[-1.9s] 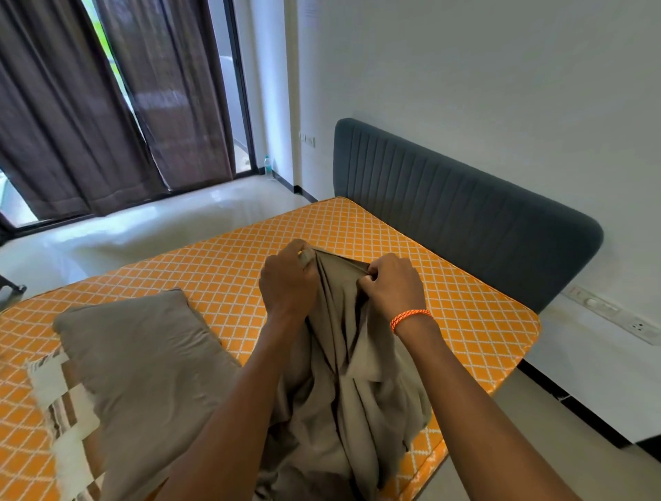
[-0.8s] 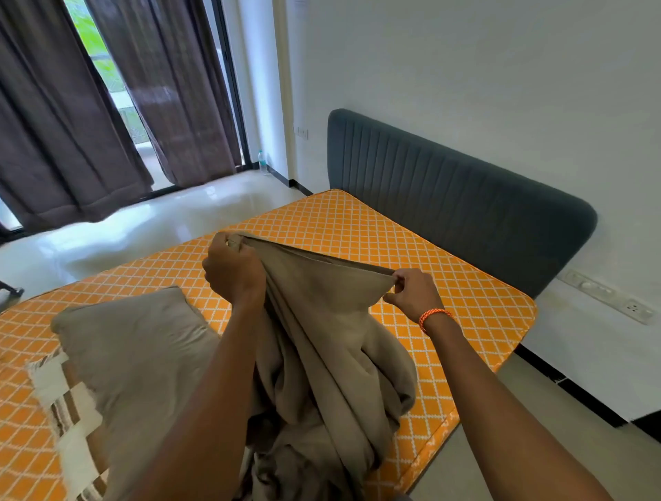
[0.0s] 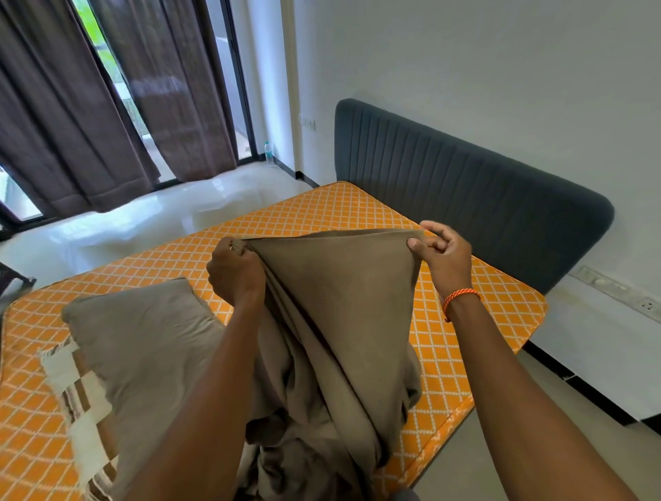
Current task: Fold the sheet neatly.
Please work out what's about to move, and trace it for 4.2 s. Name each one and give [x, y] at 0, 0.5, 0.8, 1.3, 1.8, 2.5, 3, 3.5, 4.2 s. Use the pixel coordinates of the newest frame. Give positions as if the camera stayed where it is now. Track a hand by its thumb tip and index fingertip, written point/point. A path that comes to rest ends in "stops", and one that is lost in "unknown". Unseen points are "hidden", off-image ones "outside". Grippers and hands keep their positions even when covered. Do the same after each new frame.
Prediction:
grey-brown bed sheet: [330, 362] [338, 362] [338, 380] [323, 429] [321, 435] [319, 433] [325, 428] [326, 421] [337, 396]
left hand: [234, 256]/[243, 248] [259, 250]/[263, 247] [267, 280]/[269, 280] [313, 326]/[313, 327] [304, 330]/[310, 328] [305, 326]/[317, 327] [299, 324]/[315, 336] [303, 321]/[317, 332] [285, 262]/[298, 271]
right hand: [411, 241]/[422, 226] [437, 236]/[434, 240] [432, 257]/[430, 260] [313, 309]/[312, 305] [314, 330]/[312, 322] [314, 328]/[313, 321] [342, 317]/[330, 317] [358, 350]/[355, 346] [390, 355]/[403, 344]

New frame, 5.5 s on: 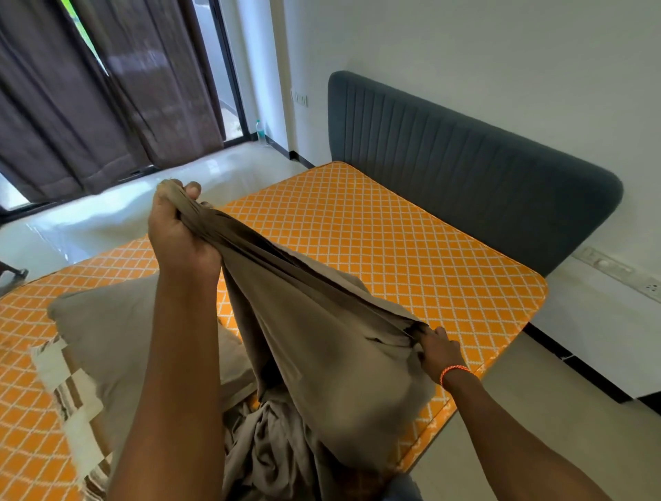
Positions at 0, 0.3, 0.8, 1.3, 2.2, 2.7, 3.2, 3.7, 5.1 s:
grey-brown bed sheet: [320, 362] [316, 356] [313, 362] [315, 358] [326, 283] [327, 219] [334, 137] [323, 116] outside
left hand: [181, 186]/[184, 191] [162, 181]/[163, 187] [168, 187]/[168, 191] [162, 205]/[159, 206] [105, 151]/[123, 151] [73, 72]/[88, 59] outside outside outside
right hand: [426, 353]/[409, 330] [420, 340]/[414, 323] [416, 316]/[409, 320] [436, 314]/[428, 312] [497, 173]/[498, 166] [547, 86]/[528, 84] outside outside outside

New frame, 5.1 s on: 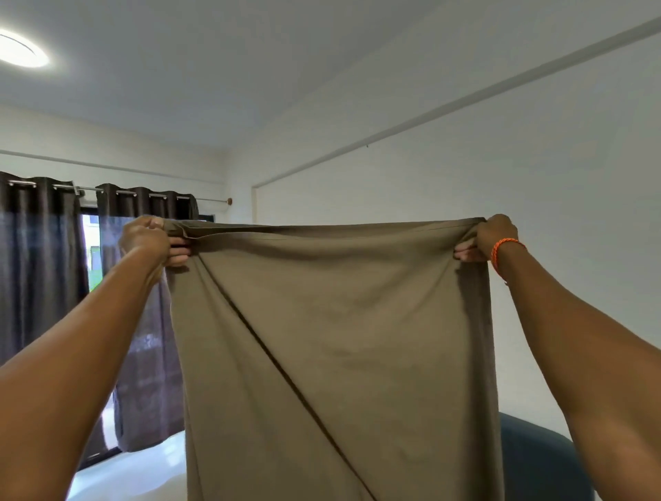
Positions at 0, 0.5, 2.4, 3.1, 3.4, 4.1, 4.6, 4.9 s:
grey-brown bed sheet: [336, 367] [352, 294] [391, 171] [463, 94] [562, 7] outside [537, 104] [462, 167]
left hand: [155, 227]/[179, 229] [221, 152]/[230, 160] outside outside unknown
right hand: [472, 235]/[471, 245] [474, 161]/[469, 151] outside outside outside outside outside outside

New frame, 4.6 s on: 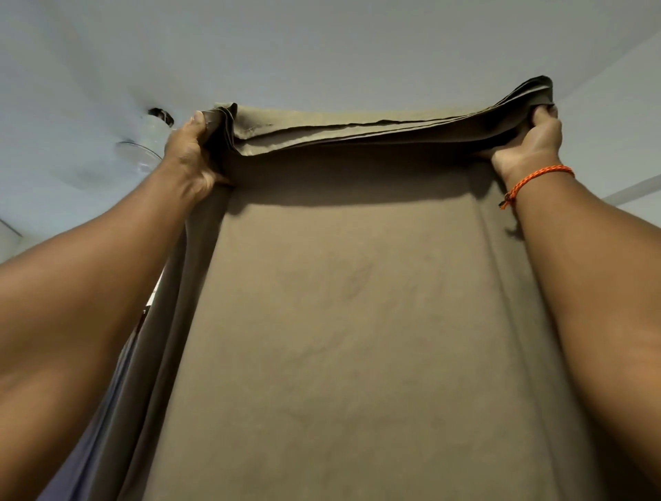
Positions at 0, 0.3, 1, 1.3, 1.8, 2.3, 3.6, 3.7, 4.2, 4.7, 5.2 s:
grey-brown bed sheet: [356, 320] [357, 348] [340, 410] [333, 442] outside outside outside outside outside outside outside
left hand: [201, 117]/[221, 120] [235, 199]/[247, 198] [258, 305]/[263, 302] [258, 336]/[265, 335] [250, 400]/[257, 401] outside unknown
right hand: [538, 117]/[522, 108] [492, 196]/[479, 187] [415, 302]/[408, 296] [400, 336]/[393, 331] [388, 401]/[382, 396] outside/[391, 500] outside unknown

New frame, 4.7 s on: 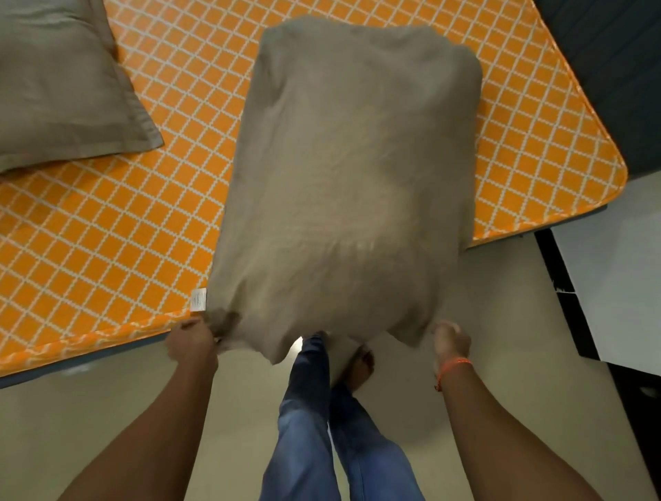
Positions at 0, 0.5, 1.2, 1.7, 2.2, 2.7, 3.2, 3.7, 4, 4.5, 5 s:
grey-brown bed sheet: [349, 181] [345, 170] [347, 169] [351, 173] [347, 171] [354, 112] outside [349, 85] [357, 125] [359, 133] [354, 148]
left hand: [198, 328]/[201, 322] [301, 232]/[297, 210] [281, 190]/[268, 190] [293, 168]/[282, 186] [289, 173]/[292, 174] outside outside [263, 81]/[270, 81] [269, 157]/[276, 164] [270, 196]/[274, 191] [259, 182]/[264, 191]
right hand: [433, 332]/[433, 324] [327, 236]/[332, 208] [407, 190]/[421, 173] [418, 175]/[423, 189] [394, 174]/[395, 175] outside outside [464, 13]/[447, 22] [448, 127]/[443, 138] [460, 178]/[461, 172] [456, 154]/[467, 157]

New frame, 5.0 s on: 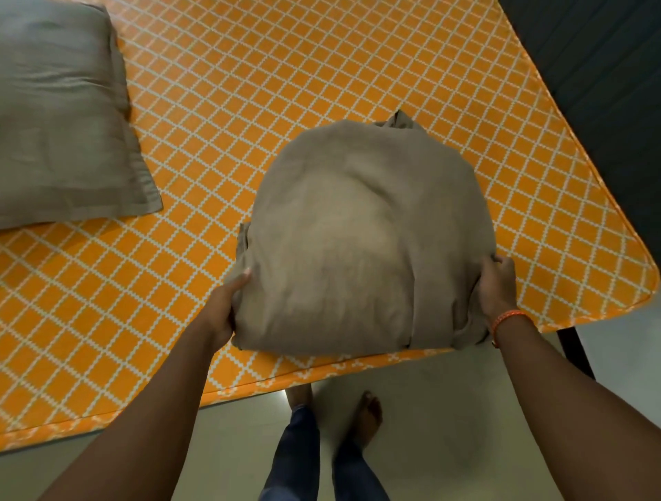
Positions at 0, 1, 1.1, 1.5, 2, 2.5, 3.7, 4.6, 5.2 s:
grey-brown bed sheet: [364, 240] [364, 246] [364, 248] [371, 254] [366, 245] [362, 266] [362, 278] [357, 281] [351, 278]
left hand: [256, 272]/[262, 276] [325, 160]/[326, 147] [330, 145]/[333, 130] [342, 179]/[341, 170] [334, 152]/[331, 172] [312, 173]/[302, 168] [344, 252]/[337, 225] [306, 223]/[290, 200] [291, 262]/[284, 240]
right hand: [477, 255]/[488, 255] [388, 139]/[405, 118] [378, 136]/[400, 114] [377, 182]/[388, 164] [371, 156]/[380, 182] [370, 159]/[382, 153] [365, 252]/[365, 223] [369, 225]/[373, 199] [369, 248]/[382, 226]

